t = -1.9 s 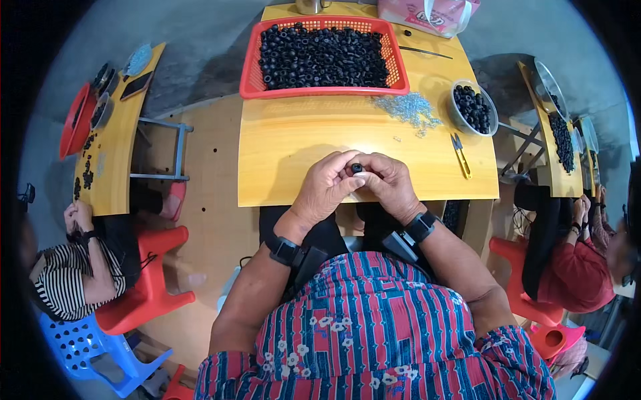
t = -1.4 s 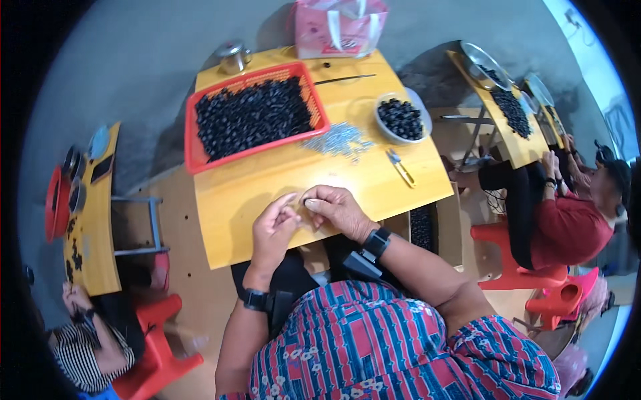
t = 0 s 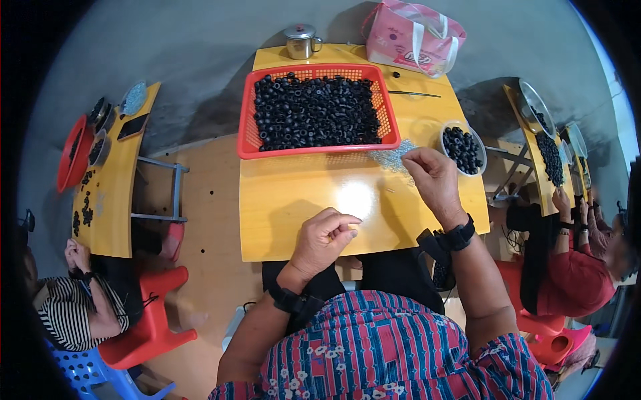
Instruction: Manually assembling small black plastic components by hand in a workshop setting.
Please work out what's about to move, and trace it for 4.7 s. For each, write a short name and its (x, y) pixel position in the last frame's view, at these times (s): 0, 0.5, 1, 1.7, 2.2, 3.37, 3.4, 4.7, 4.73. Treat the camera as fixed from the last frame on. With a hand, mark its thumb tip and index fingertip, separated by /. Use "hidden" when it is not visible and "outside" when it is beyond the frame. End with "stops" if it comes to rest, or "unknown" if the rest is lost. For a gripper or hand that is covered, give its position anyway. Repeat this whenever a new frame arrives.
black plastic cap: hidden hidden hidden hidden hidden (351, 241) (350, 243) (347, 218) (348, 217)
left hand: (351, 233)/(356, 223) (349, 229)/(355, 220) (347, 226)/(354, 219) (348, 225)/(355, 217) (347, 223)/(353, 215) (345, 246)/(347, 235) (343, 246)/(345, 235) (345, 222)/(349, 220) (346, 222)/(349, 220)
right hand: (408, 161)/(406, 159) (348, 139)/(342, 133) (347, 140)/(346, 134) (319, 132)/(311, 126) (317, 129)/(308, 127) (359, 252)/(354, 244) (357, 253)/(353, 245) (400, 206)/(395, 203) (403, 203)/(396, 203)

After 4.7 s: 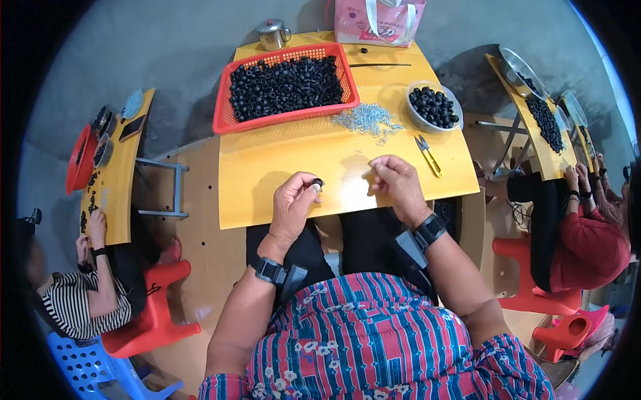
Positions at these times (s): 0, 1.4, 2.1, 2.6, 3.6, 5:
black plastic cap: (317, 182) (328, 182) (328, 181) (329, 180) stops
left hand: (315, 187)/(320, 186) (326, 189)/(326, 185) (327, 187)/(328, 182) (328, 186)/(329, 182) (330, 188)/(330, 182) (332, 188)/(331, 181)
right hand: (375, 166)/(369, 166) (363, 163)/(363, 159) (364, 158)/(366, 156) (364, 160)/(365, 157) (367, 158)/(368, 154) (347, 179)/(346, 173)

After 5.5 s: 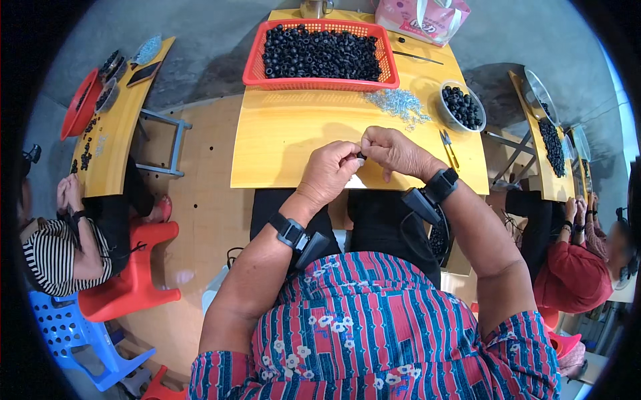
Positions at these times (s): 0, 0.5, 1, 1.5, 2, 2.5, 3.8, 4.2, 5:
black plastic ring: hidden hidden hidden hidden hidden (389, 148) (372, 151) (366, 152) (365, 156)
right hand: (363, 150)/(366, 154) (354, 144)/(362, 150) (371, 143)/(371, 151) (381, 144)/(376, 144) (391, 145)/(382, 136) (397, 144)/(382, 143) (377, 150)/(368, 142) (371, 150)/(363, 142) (371, 153)/(362, 149)

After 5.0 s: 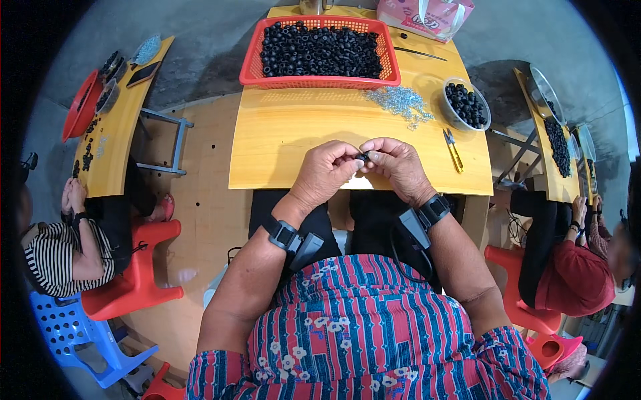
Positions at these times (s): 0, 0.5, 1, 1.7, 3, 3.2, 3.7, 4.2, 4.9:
right hand: (371, 153)/(363, 148) (371, 149)/(365, 143) (371, 150)/(364, 144) (369, 152)/(363, 144) (364, 152)/(357, 144) (363, 153)/(355, 146) (364, 150)/(353, 138) (365, 153)/(356, 142) (361, 147)/(352, 155)

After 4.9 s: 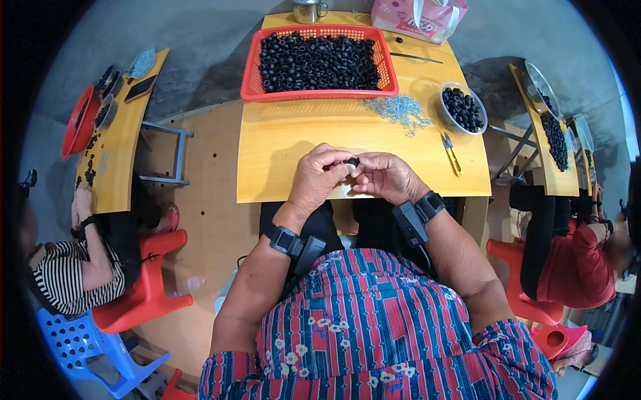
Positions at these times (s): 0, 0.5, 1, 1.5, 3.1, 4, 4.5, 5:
right hand: (363, 157)/(354, 165) (361, 152)/(354, 164) (361, 151)/(351, 161) (361, 155)/(351, 161) (353, 168)/(345, 160) (359, 153)/(352, 166) (357, 159)/(349, 153) (355, 162)/(349, 159)

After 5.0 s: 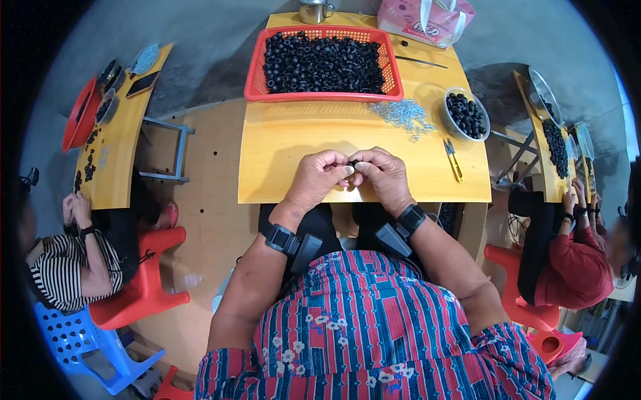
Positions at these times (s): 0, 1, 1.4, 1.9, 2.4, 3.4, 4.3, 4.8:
right hand: (358, 165)/(352, 162) (359, 160)/(356, 155) (358, 161)/(354, 156) (360, 159)/(355, 157) (362, 156)/(361, 163) stops

